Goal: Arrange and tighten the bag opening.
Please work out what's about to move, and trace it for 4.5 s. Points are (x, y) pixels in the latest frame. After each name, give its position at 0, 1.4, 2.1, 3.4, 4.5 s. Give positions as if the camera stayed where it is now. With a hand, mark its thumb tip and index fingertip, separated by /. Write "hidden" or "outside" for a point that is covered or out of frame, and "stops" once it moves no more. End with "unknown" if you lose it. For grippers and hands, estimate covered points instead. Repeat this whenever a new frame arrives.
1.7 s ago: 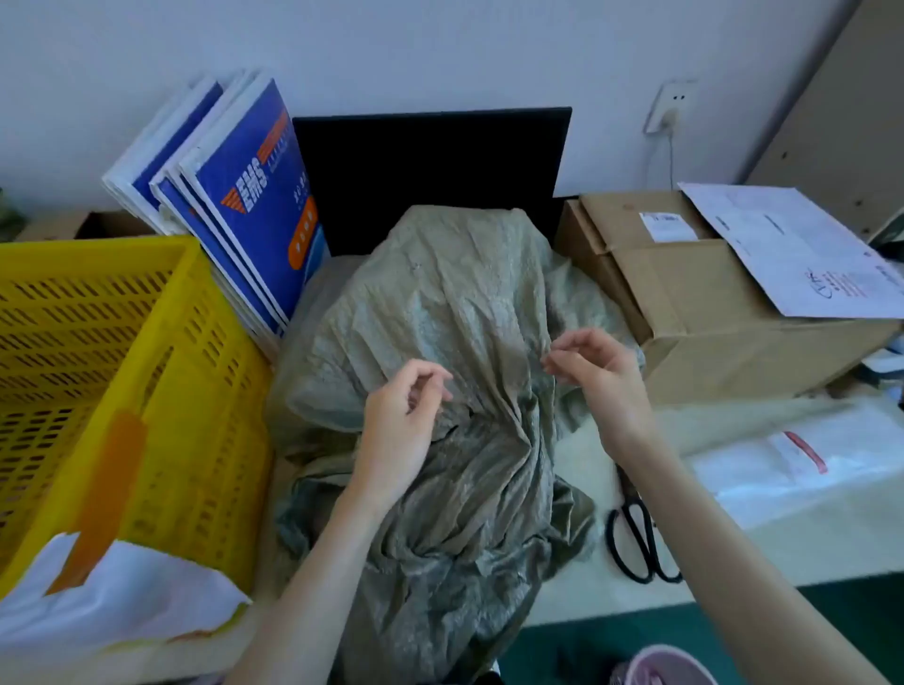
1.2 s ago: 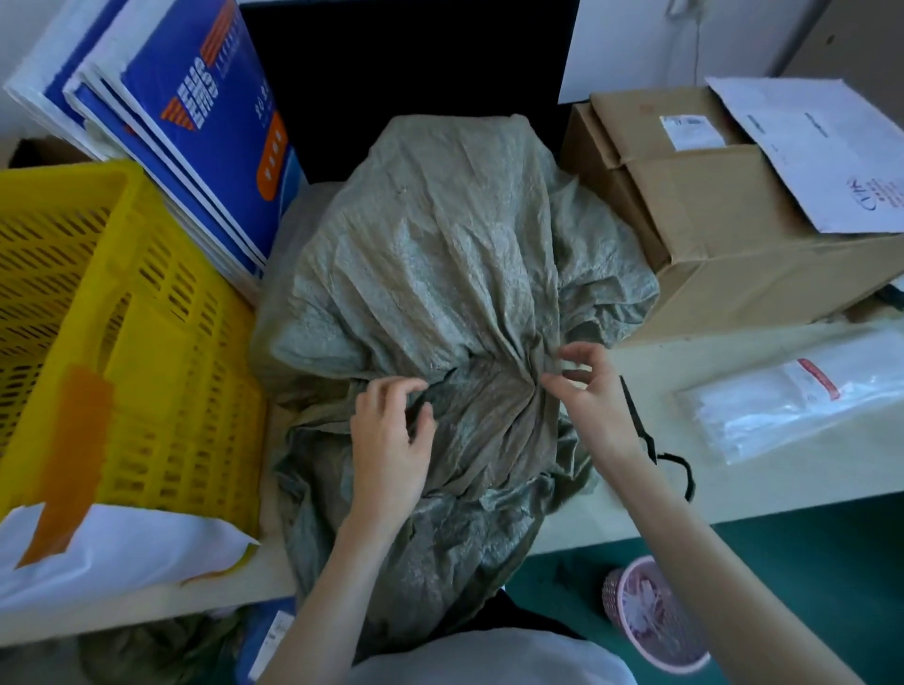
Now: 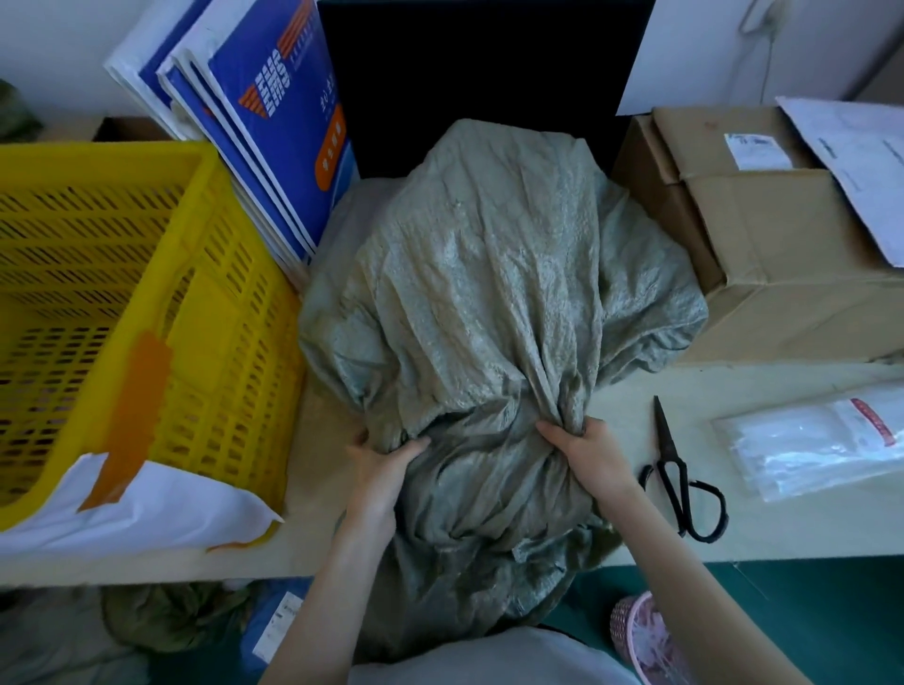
gray-green woven sack: (494, 367) (507, 369) (507, 378) (520, 378) (501, 373)
left hand: (433, 433)/(386, 434) (464, 446)/(464, 438) (481, 438)/(481, 426) (543, 470)/(513, 461) (521, 440)/(514, 428)
right hand: (537, 419)/(537, 419) (534, 426)/(546, 403) (537, 424)/(548, 396) (547, 451)/(554, 470) (492, 378)/(493, 385)

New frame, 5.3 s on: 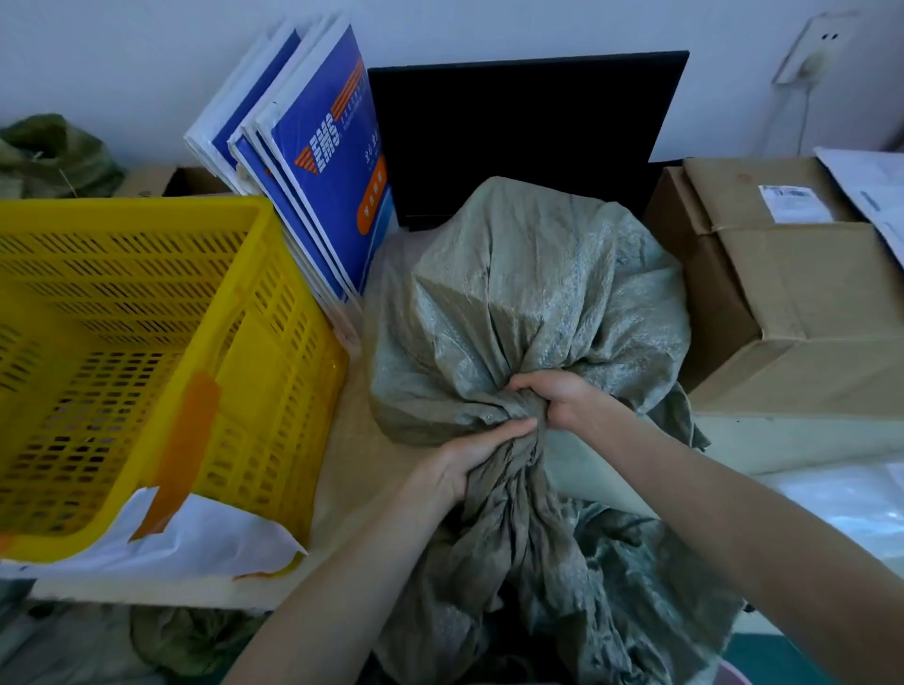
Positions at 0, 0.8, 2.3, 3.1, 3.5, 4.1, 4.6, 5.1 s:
gray-green woven sack: (523, 410) (509, 398) (508, 417) stops
black scissors: (714, 534) (714, 534) (714, 534) (707, 484) (710, 487) (686, 474) stops
left hand: (545, 423)/(551, 453) (534, 440)/(510, 414) (516, 467)/(508, 454) (509, 468)/(499, 462) (511, 467)/(498, 448) (516, 466)/(507, 454) (515, 466)/(508, 457) (516, 468)/(509, 465)
right hand: (506, 397)/(497, 396) (489, 358)/(489, 356) (774, 529)/(759, 502) (699, 469)/(703, 467) (759, 495)/(722, 463) (758, 505)/(744, 499) (822, 598)/(808, 549) (821, 533)/(804, 519)

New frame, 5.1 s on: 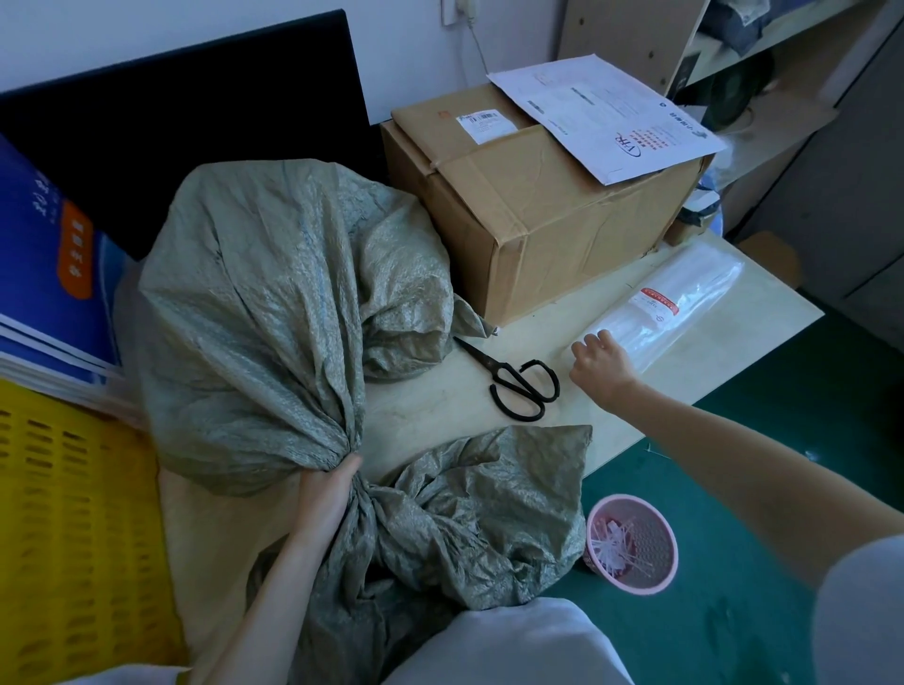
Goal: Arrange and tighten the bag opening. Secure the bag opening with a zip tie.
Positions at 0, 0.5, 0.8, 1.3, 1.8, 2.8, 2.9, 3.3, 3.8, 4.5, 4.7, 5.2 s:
gray-green woven sack: (336, 412) (335, 416) (336, 419) (332, 416) (322, 427) (310, 424) (317, 421) (319, 416) (317, 417) (325, 415) (323, 417) (305, 430)
white zip tie: hidden hidden hidden (439, 330) (359, 361) (292, 472) (273, 485) (278, 450) (266, 438) (190, 567) (187, 585) (229, 487)
left hand: (362, 453)/(359, 453) (362, 454)/(350, 453) (362, 454)/(350, 448) (360, 457)/(340, 448) (363, 458)/(368, 462) (311, 431)/(338, 442) (308, 439)/(321, 450) (317, 400)/(331, 398) (313, 392)/(325, 395) (214, 520)/(249, 538) (213, 549)/(246, 567) (300, 448)/(312, 481)
right hand: (606, 370)/(595, 366) (590, 373)/(574, 362) (532, 325)/(528, 330) (436, 244)/(429, 235) (420, 221)/(421, 222) (403, 392)/(412, 396) (400, 408)/(411, 407) (343, 499)/(336, 467) (354, 483)/(328, 472) (343, 469)/(340, 461) (345, 469)/(339, 457) (330, 487)/(315, 464)

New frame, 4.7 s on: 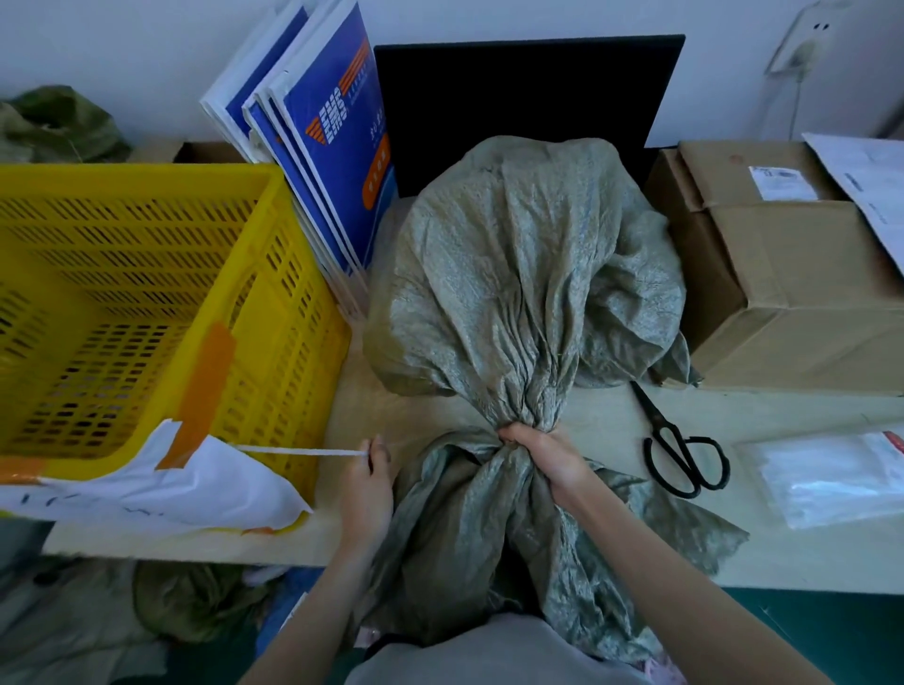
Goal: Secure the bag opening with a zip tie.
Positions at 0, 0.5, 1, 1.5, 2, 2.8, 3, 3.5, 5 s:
white zip tie: (353, 452) (416, 397) (457, 395) (462, 368) (487, 354) (518, 376) (517, 373) (522, 363) (545, 367)
left hand: (378, 437)/(394, 465) (476, 397)/(477, 429) (481, 398)/(479, 418) (472, 363)/(481, 364) (500, 363)/(504, 356) (501, 367)/(515, 386) (503, 371)/(512, 396) (520, 365)/(523, 382) (509, 370)/(512, 389)
right hand: (497, 435)/(494, 423) (487, 442)/(480, 417) (568, 392)/(532, 390) (630, 371)/(600, 375) (641, 328)/(629, 346) (534, 382)/(542, 382) (533, 380)/(540, 381) (526, 374)/(521, 364) (614, 339)/(621, 339)

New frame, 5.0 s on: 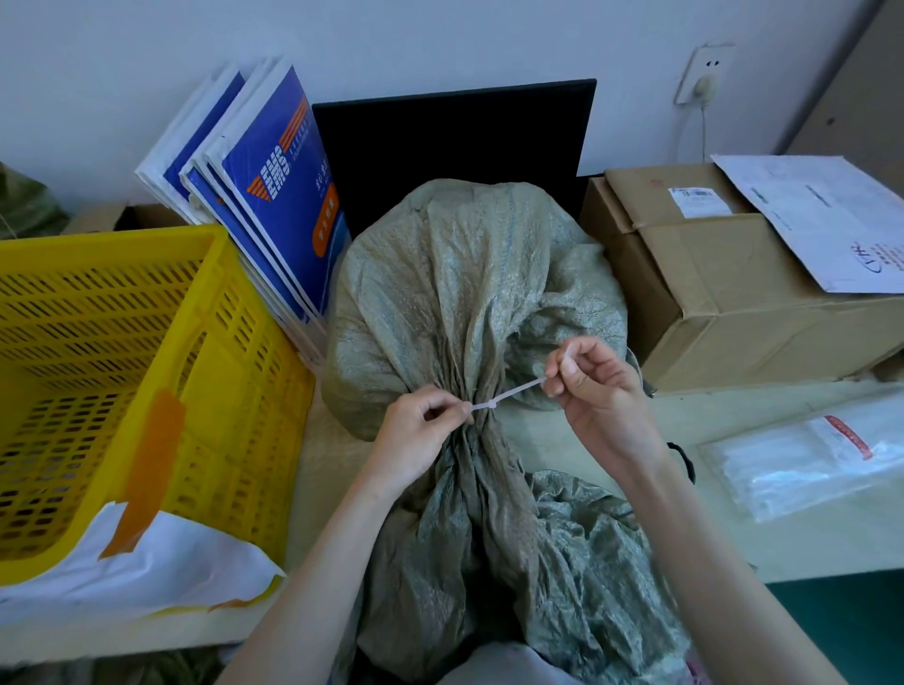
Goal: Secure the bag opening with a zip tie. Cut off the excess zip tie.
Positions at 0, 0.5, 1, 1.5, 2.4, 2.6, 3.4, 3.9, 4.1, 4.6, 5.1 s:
gray-green woven sack: (473, 412) (473, 412) (473, 412) (473, 412) (460, 402) (455, 400) (449, 414) stops
black scissors: (675, 455) (675, 455) (675, 455) (675, 455) (675, 455) (675, 455) (636, 452) (654, 477) (619, 472) (549, 403) (547, 404)
white zip tie: (501, 397) (508, 395) (512, 387) (514, 382) (516, 386) (517, 385) (516, 401) (511, 410) (508, 411) (530, 397) (521, 403)
left hand: (469, 403)/(474, 421) (461, 407)/(466, 421) (447, 404)/(453, 413) (433, 402)/(442, 410) (429, 399)/(437, 412) (450, 402)/(432, 418) (450, 427)/(428, 421) (441, 430)/(421, 420) (441, 431)/(420, 420) (452, 420)/(434, 427) (442, 418)/(416, 401)
right hand: (560, 364)/(566, 364) (576, 357)/(585, 356) (598, 345)/(605, 344) (610, 342)/(617, 337) (624, 348)/(634, 344) (614, 350)/(619, 350) (638, 468)/(654, 457) (657, 495)/(675, 501) (608, 491)/(637, 496) (495, 388)/(532, 416) (499, 401)/(513, 413)

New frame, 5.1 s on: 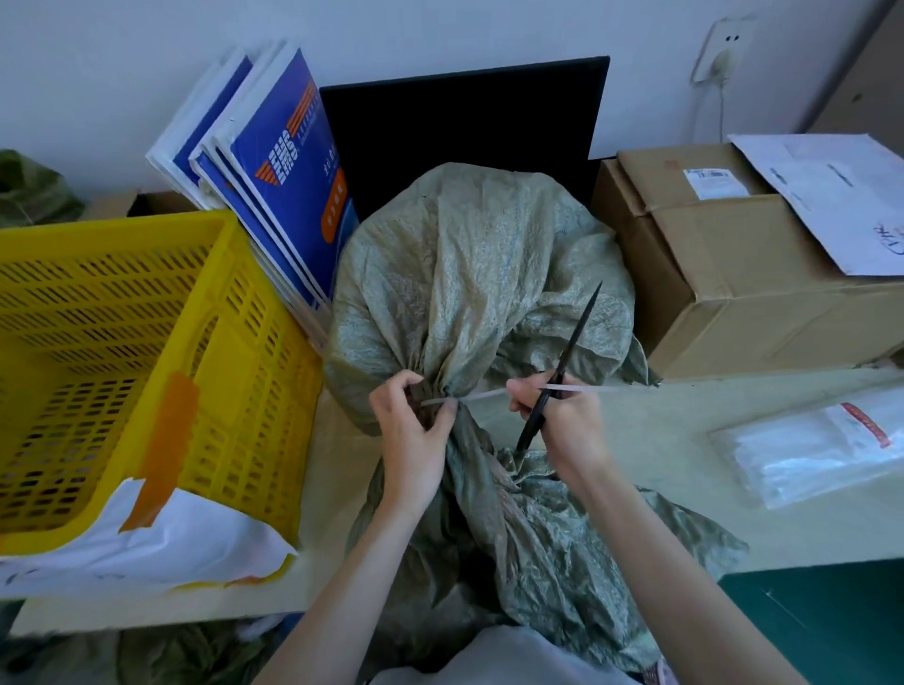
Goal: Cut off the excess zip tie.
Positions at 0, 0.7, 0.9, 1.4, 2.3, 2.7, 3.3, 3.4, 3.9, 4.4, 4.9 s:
gray-green woven sack: (459, 398) (473, 397) (470, 396) (458, 395) (445, 399) stops
black scissors: (554, 381) (590, 381) (594, 375) (570, 391) (506, 417) (485, 409) (476, 405) stops
white zip tie: (530, 387) (560, 376) (565, 371) (536, 347) (317, 382) (309, 377) (306, 346) (307, 335) (351, 289) (342, 302) (342, 295)
left hand: (450, 402)/(425, 385) (484, 398)/(483, 391) (478, 397)/(478, 389) (454, 385)/(454, 381) (382, 386)/(387, 382) (377, 386)/(378, 382) (392, 368)/(398, 374) (397, 365)/(403, 373) (413, 350)/(412, 363) (398, 343)/(397, 354) (396, 345)/(396, 355)
right hand: (508, 385)/(521, 397) (541, 373)/(557, 384) (542, 366)/(568, 377) (528, 386)/(549, 409) (507, 445)/(515, 400) (490, 431)/(493, 372) (480, 427)/(490, 384) (476, 425)/(485, 384) (474, 414)/(496, 384) (488, 416)/(497, 374) (500, 429)/(494, 383)

